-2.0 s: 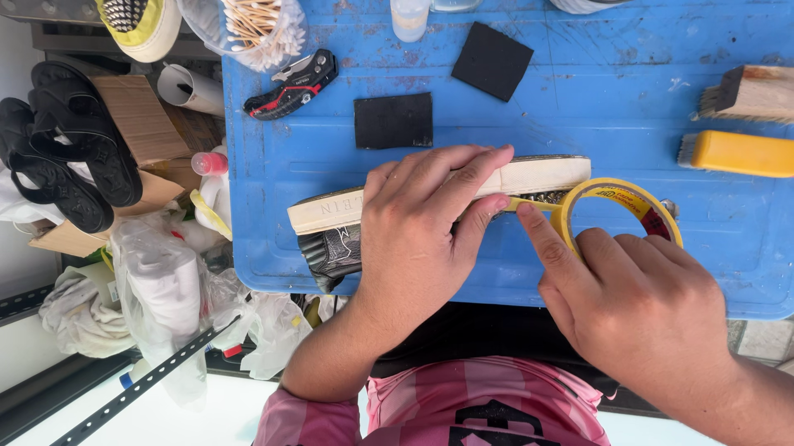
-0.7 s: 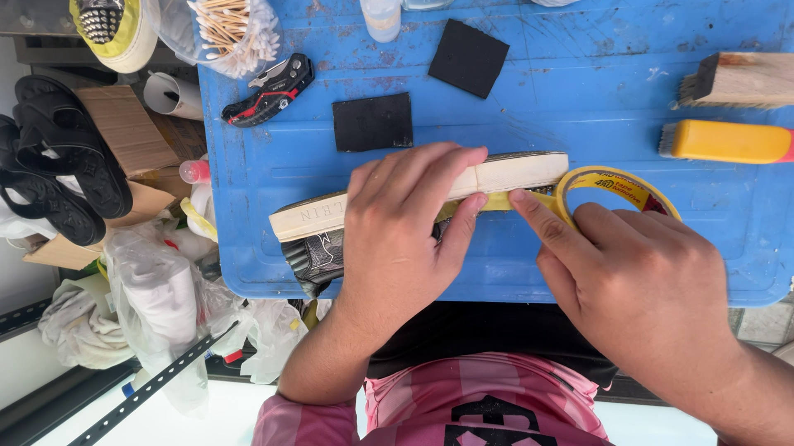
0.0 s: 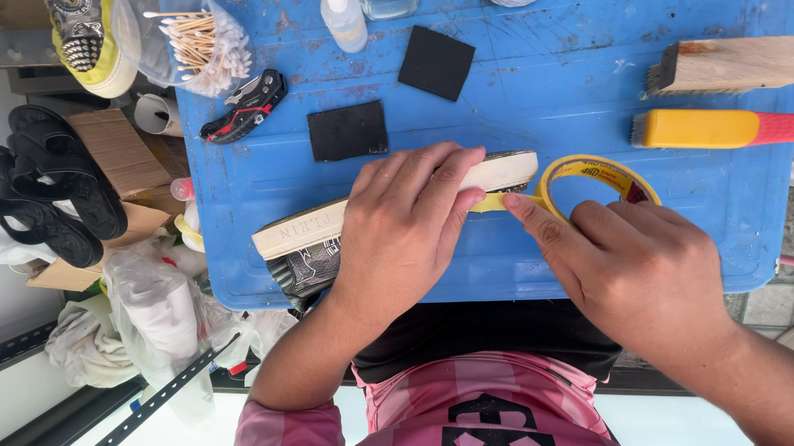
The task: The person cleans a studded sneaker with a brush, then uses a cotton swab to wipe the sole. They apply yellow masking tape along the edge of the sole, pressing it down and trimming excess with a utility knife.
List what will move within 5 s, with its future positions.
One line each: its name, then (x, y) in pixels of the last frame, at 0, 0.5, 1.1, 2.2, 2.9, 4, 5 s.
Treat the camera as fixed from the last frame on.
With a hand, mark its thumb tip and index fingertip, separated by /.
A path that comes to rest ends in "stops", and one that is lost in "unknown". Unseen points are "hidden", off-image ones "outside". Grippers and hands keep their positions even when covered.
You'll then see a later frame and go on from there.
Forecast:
roll of yellow masking tape: (599, 202) (595, 194) (593, 201) (586, 189) (568, 194) (565, 190) (556, 189)
left hand: (481, 195)/(474, 149) (479, 199)/(474, 151) (506, 192)/(496, 148) (500, 189)/(489, 143) (468, 236)/(449, 153) (440, 239)/(416, 155) (387, 227)/(391, 164)
right hand: (541, 231)/(512, 195) (544, 228)/(514, 194) (549, 239)/(518, 197) (545, 218)/(526, 187) (538, 231)/(514, 197) (539, 228)/(514, 192) (531, 224)/(513, 190)

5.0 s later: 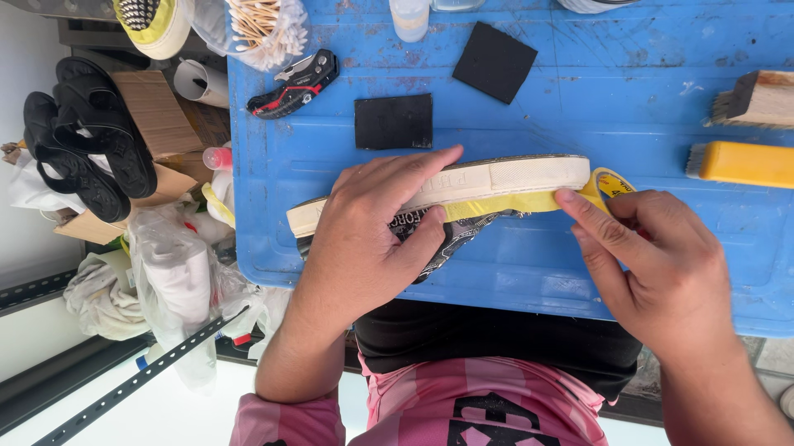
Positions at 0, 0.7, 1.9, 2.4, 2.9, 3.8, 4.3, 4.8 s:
black studded sneaker with cream sole: (434, 206) (448, 201) (419, 204) (419, 203) (420, 202) (423, 199) stops
small flat metal tool: hidden (686, 219) (454, 208) (442, 216) (443, 211) (452, 209) (479, 205) (452, 219)
left hand: (438, 215)/(453, 152) (457, 206)/(464, 152) (428, 210)/(430, 142) (427, 205)/(429, 137) (422, 210)/(430, 135) (431, 203)/(439, 150) (433, 205)/(441, 152) (430, 204)/(440, 145)
right hand: (579, 232)/(569, 194) (686, 217)/(711, 204) (469, 223)/(477, 204) (466, 218)/(475, 216) (465, 215)/(471, 214) (475, 215)/(479, 213) (502, 211)/(510, 214) (479, 220)/(487, 225)

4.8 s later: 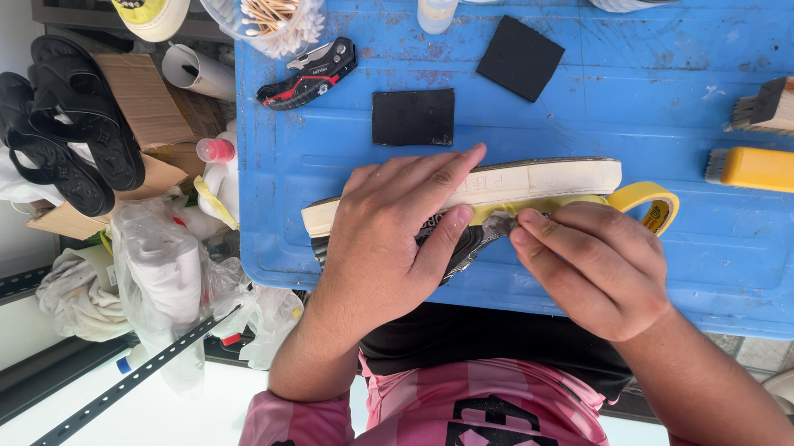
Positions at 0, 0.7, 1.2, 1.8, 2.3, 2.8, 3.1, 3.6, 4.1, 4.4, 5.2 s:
black studded sneaker with cream sole: (462, 206) (461, 202) (464, 201) (475, 205) (488, 213) (495, 208) (493, 207) stops
roll of yellow masking tape: (640, 212) (640, 212) (640, 212) (640, 212) (669, 228) (745, 213) (745, 213) (741, 207) (705, 214) (684, 220) (701, 215)
small flat metal tool: (501, 224) (517, 209) (551, 207) (712, 217) (693, 225) stops
left hand: (465, 207)/(480, 144) (464, 205)/(480, 153) (464, 205)/(479, 153) (470, 212)/(491, 142) (564, 198)/(574, 141) stops
right hand: (514, 224)/(525, 229) (527, 209)/(545, 220) (561, 210)/(574, 218) (709, 241)/(725, 242) (562, 255)/(615, 240) (633, 249)/(602, 209) (634, 248)/(600, 202) (629, 243)/(607, 196) (635, 252)/(603, 198) (634, 250)/(601, 198) (631, 241)/(608, 198)

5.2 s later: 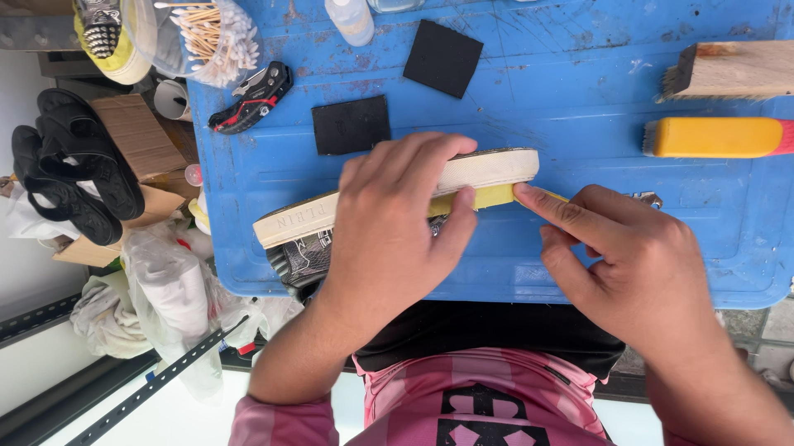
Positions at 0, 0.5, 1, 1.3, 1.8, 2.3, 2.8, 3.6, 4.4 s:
black studded sneaker with cream sole: (397, 211) (399, 218) (398, 223) (418, 303) (485, 398) (481, 380) (479, 380) (476, 373) (473, 369)
roll of yellow masking tape: (558, 204) (565, 209) (620, 233) outside outside outside outside outside outside
left hand: (473, 189)/(468, 144) (512, 194)/(522, 158) (511, 188)/(537, 151) (491, 235)/(558, 165) (514, 366)/(555, 299) (498, 348)/(541, 289) (504, 353)/(540, 290) (485, 342)/(529, 298) (462, 343)/(515, 302)
right hand: (560, 229)/(528, 189) (531, 215)/(525, 190) (561, 217)/(561, 194) (580, 300)/(584, 293) (614, 400)/(540, 371) (581, 396)/(532, 358) (566, 402)/(534, 361) (560, 419)/(536, 382) (557, 394)/(518, 352)

